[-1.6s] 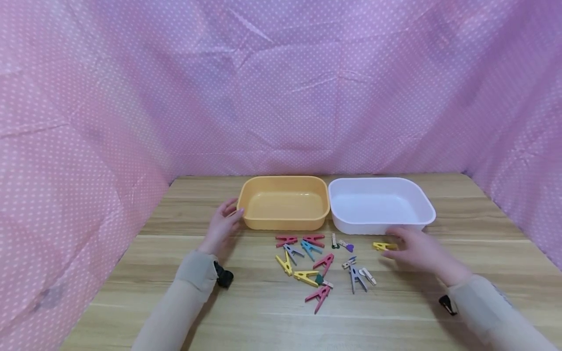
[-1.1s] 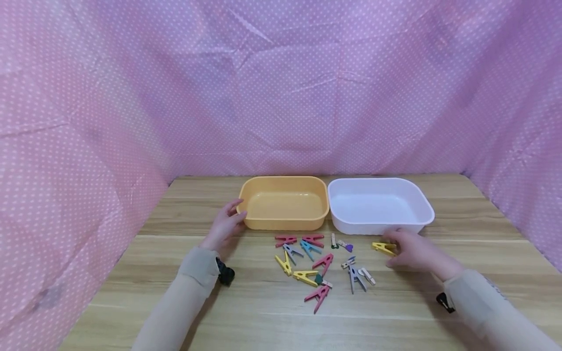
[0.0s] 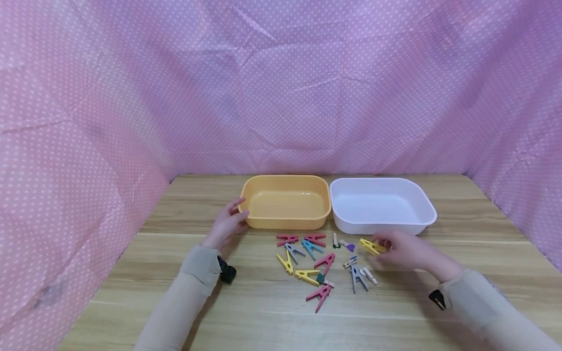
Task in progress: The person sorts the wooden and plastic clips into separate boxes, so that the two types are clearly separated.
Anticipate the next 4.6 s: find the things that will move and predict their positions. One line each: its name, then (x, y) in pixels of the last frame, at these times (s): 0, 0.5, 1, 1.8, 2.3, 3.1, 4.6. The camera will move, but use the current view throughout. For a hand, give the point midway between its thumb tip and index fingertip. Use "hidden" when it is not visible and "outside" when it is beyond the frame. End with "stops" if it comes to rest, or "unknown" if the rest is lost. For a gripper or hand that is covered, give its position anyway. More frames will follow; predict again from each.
yellow plastic clothespin: (371, 246) (346, 232) (322, 208) (313, 198) (308, 212) stops
right hand: (372, 255) (346, 240) (322, 215) (312, 202) (307, 204) (312, 201) (357, 253)

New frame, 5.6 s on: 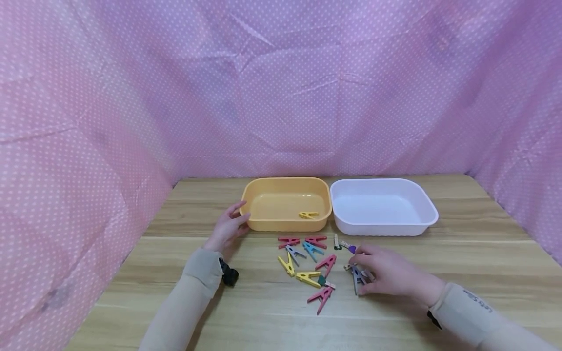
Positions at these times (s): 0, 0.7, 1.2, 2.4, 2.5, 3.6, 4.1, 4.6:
gray plastic clothespin: (357, 279) (358, 276) (356, 275) (355, 259) (354, 255) (326, 218) (316, 201) (309, 195)
right hand: (352, 282) (353, 281) (353, 276) (354, 257) (352, 254) (326, 218) (318, 201) (310, 194)

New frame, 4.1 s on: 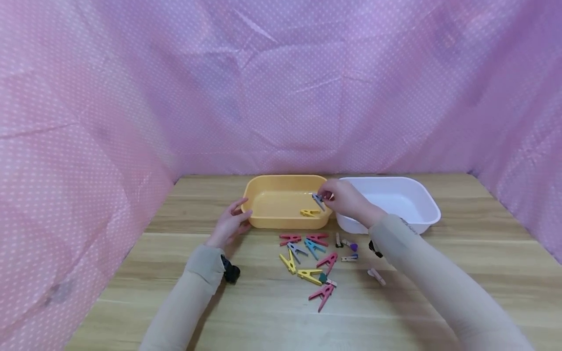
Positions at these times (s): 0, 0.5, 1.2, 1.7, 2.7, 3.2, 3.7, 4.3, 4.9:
gray plastic clothespin: (318, 201) (312, 194) (296, 216) stops
right hand: (320, 201) (312, 193) (297, 199) (304, 194) (309, 226) (317, 243) (322, 256) (323, 269) (325, 272)

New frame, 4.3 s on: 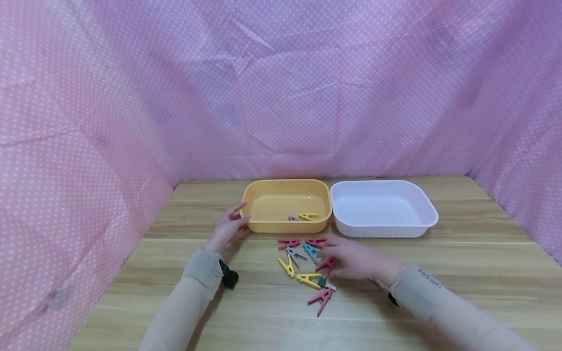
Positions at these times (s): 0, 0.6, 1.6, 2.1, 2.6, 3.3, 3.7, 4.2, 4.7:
red plastic clothespin: (328, 265) (327, 266) (327, 267) (328, 261) (328, 251) (326, 230) (327, 209) (323, 199) (320, 193)
right hand: (320, 271) (322, 274) (321, 275) (319, 271) (320, 258) (319, 235) (322, 216) (319, 204) (315, 197)

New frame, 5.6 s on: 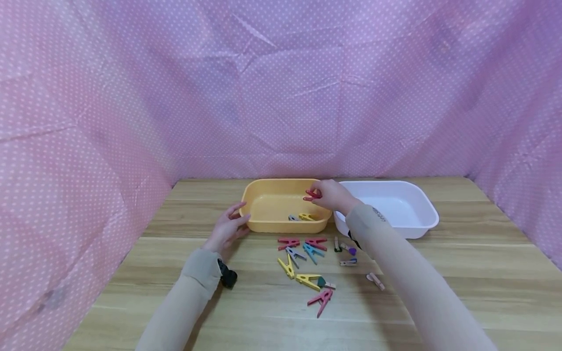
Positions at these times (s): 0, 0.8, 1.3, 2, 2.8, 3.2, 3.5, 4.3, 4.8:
red plastic clothespin: (313, 195) (312, 207) stops
right hand: (310, 200) (314, 193) (321, 207) (323, 238) (319, 287) (318, 301) (317, 305) stops

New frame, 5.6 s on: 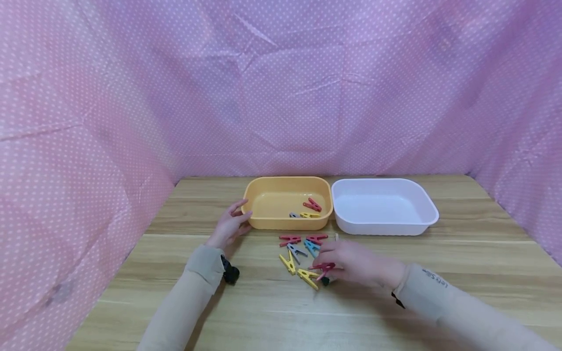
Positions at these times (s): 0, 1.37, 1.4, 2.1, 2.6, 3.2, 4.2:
red plastic clothespin: (323, 269) (323, 206) (323, 205) (323, 199) (316, 190) (310, 191) (306, 210)
right hand: (316, 276) (317, 209) (317, 209) (318, 202) (310, 195) (306, 196) (300, 196)

